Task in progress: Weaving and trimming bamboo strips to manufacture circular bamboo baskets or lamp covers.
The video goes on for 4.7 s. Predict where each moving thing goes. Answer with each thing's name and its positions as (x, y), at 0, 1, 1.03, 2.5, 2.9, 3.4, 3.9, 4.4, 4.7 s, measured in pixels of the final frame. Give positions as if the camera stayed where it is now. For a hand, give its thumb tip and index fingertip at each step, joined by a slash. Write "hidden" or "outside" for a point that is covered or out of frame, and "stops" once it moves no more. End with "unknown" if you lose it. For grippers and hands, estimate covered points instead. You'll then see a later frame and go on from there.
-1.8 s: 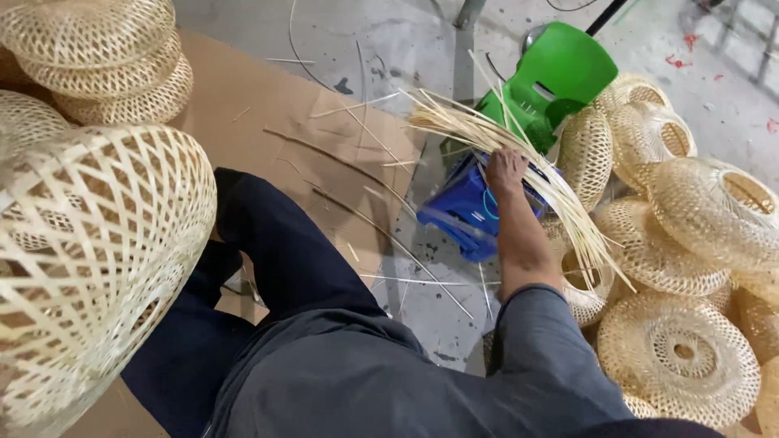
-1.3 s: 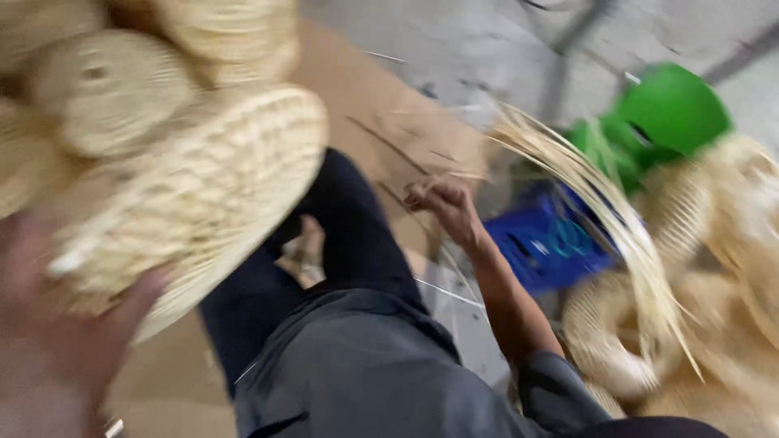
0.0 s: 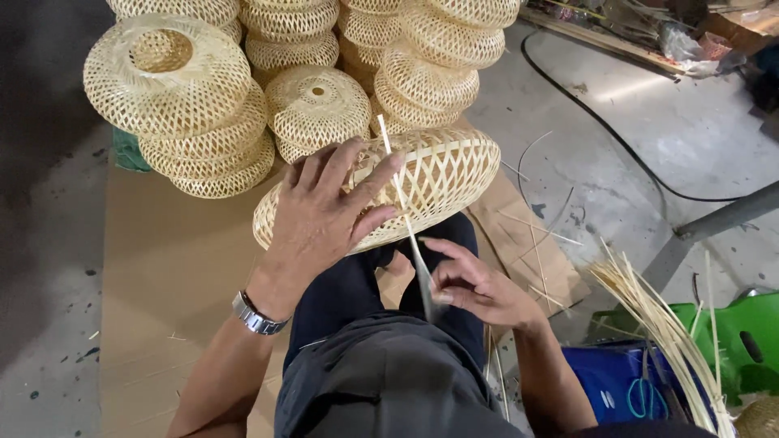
round woven bamboo lamp cover: (380, 189) (385, 191) (385, 191) (373, 175) stops
thin bamboo strip: (408, 221) (507, 231) (509, 229) (412, 205) (401, 217) (401, 209) (397, 204) stops
left hand: (397, 215)/(399, 156) (403, 227)/(345, 157) (403, 227)/(345, 157) (358, 153)/(339, 108) (367, 160)/(344, 109) (346, 142)/(345, 101) (339, 133)/(337, 91) (325, 133)/(320, 81) (353, 163)/(327, 89)
right hand: (441, 296)/(428, 242) (511, 236)/(509, 225) (514, 236)/(512, 227) (428, 228)/(422, 220) (410, 229)/(405, 225) (410, 226)/(404, 220) (404, 218)/(399, 214) stops

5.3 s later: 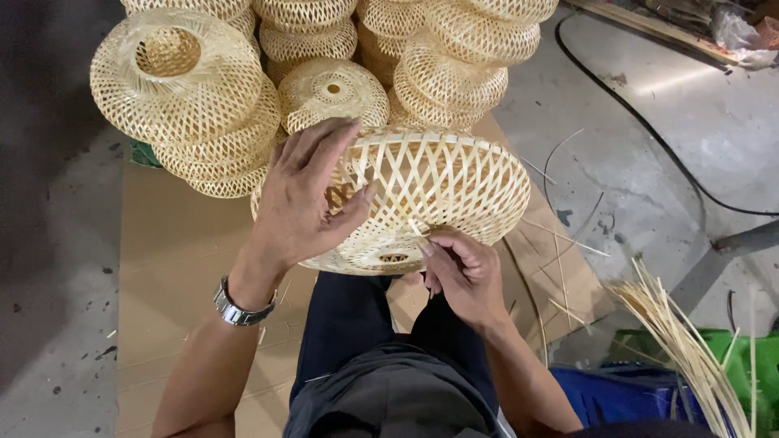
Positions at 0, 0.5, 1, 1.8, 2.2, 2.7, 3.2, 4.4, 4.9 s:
thin bamboo strip: (416, 229) (412, 227) (410, 225) (409, 225) (406, 222) (406, 222) (402, 216) (399, 208) (405, 207)
left hand: (370, 191)/(354, 122) (387, 201)/(348, 125) (394, 213)/(350, 127) (396, 210)/(351, 133) (397, 211)/(353, 136) (389, 213)/(351, 132) (387, 206)/(351, 133) (380, 198)/(358, 113) (378, 199)/(363, 118)
right hand: (429, 247)/(424, 244) (424, 244)/(418, 243) (419, 244)/(415, 243) (416, 240)/(411, 244) (414, 236)/(406, 239) (412, 235)/(405, 239) (410, 226)/(404, 239) (406, 224)/(402, 227) (413, 222)/(409, 219)

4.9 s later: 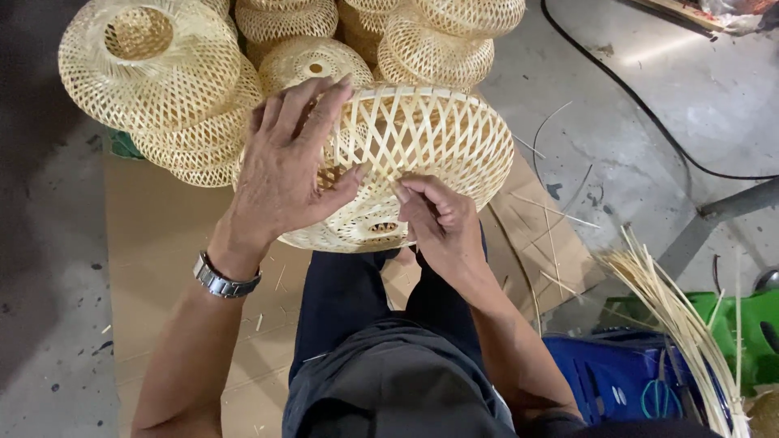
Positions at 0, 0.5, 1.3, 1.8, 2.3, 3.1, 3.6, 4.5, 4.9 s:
left hand: (362, 173)/(344, 86) (366, 186)/(345, 91) (386, 203)/(340, 112) (379, 197)/(373, 132) (386, 203)/(360, 117) (390, 206)/(355, 117) (381, 202)/(386, 148) (362, 181)/(356, 120) (368, 163)/(346, 109)
right hand: (400, 196)/(395, 193) (403, 200)/(399, 195) (414, 205)/(407, 193) (413, 197)/(403, 189) (407, 194)/(405, 196) (408, 191)/(402, 195) (400, 204)/(395, 192) (409, 188)/(407, 187) (400, 190)/(399, 188)

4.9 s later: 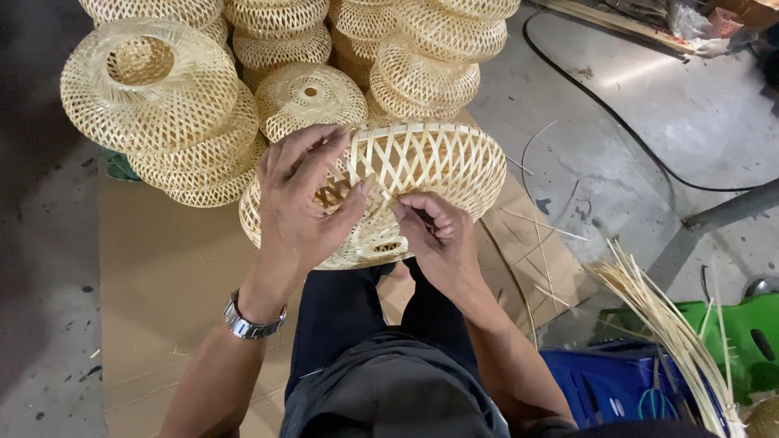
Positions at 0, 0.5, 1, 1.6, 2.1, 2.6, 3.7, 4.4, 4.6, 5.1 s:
thin bamboo strip: (388, 198) (390, 200) (392, 207) (395, 217) (394, 215) (401, 225) (412, 230) stops
left hand: (367, 188)/(345, 138) (367, 186)/(342, 147) (373, 196)/(347, 148) (371, 195)/(346, 147) (368, 194)/(347, 151) (374, 208)/(355, 151) (395, 234)/(391, 191) (402, 245)/(392, 197) (400, 243)/(389, 196) (396, 244)/(385, 192)
right hand: (398, 212)/(397, 210) (400, 213)/(399, 212) (401, 222)/(403, 219) (401, 224)/(397, 235) (399, 223)/(395, 232) (409, 233)/(403, 244) (419, 242)/(414, 242) (424, 242)/(414, 255) (423, 241)/(415, 254) (424, 248)/(411, 250)

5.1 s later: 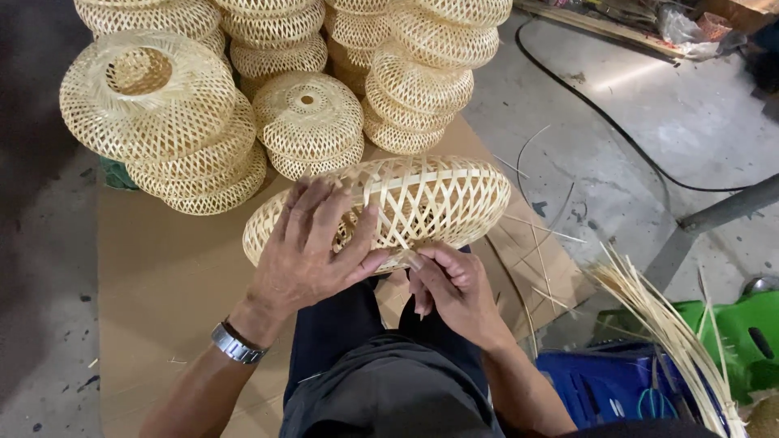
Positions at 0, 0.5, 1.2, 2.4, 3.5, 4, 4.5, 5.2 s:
round woven bamboo lamp cover: (377, 215) (380, 220) (381, 222) (381, 228) (380, 229) (379, 227) (384, 231) (391, 241)
thin bamboo strip: (404, 246) (405, 252) (402, 253) (402, 262) (402, 262) (407, 263) (427, 271) hidden
left hand: (390, 255)/(377, 206) (391, 263)/(383, 216) (389, 260)/(379, 219) (391, 268)/(354, 196) (386, 266)/(359, 186) (383, 264)/(351, 181) (392, 288)/(357, 189) (355, 240)/(355, 208)
right hand: (417, 259)/(404, 261) (420, 263)/(406, 270) (415, 263)/(403, 275) (414, 271)/(406, 285) (411, 272)/(406, 282) (416, 277)/(413, 271) (439, 259)/(450, 181) (465, 261)/(451, 193)

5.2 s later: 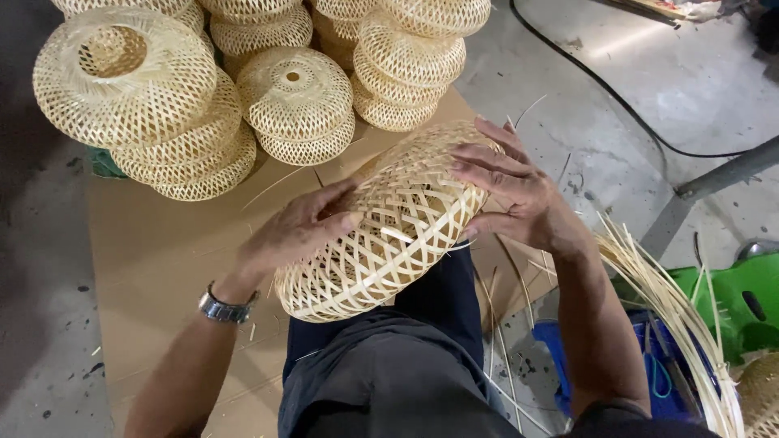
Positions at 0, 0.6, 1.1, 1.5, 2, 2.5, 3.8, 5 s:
round woven bamboo lamp cover: (389, 223) (352, 131) (347, 135) (349, 140) (336, 137) (342, 140) (343, 136) (342, 127)
left hand: (353, 222)/(352, 191) (365, 240)/(315, 153) (365, 249)/(311, 156) (370, 251)/(314, 160) (380, 254)/(315, 161) (386, 238)/(318, 166) (393, 225)/(324, 133) (393, 219)/(325, 131)
right hand: (464, 242)/(451, 172) (440, 244)/(455, 230) (431, 250)/(468, 207) (430, 243)/(469, 167) (430, 233)/(462, 171) (425, 226)/(466, 168) (423, 229)/(473, 165) (423, 225)/(478, 158)

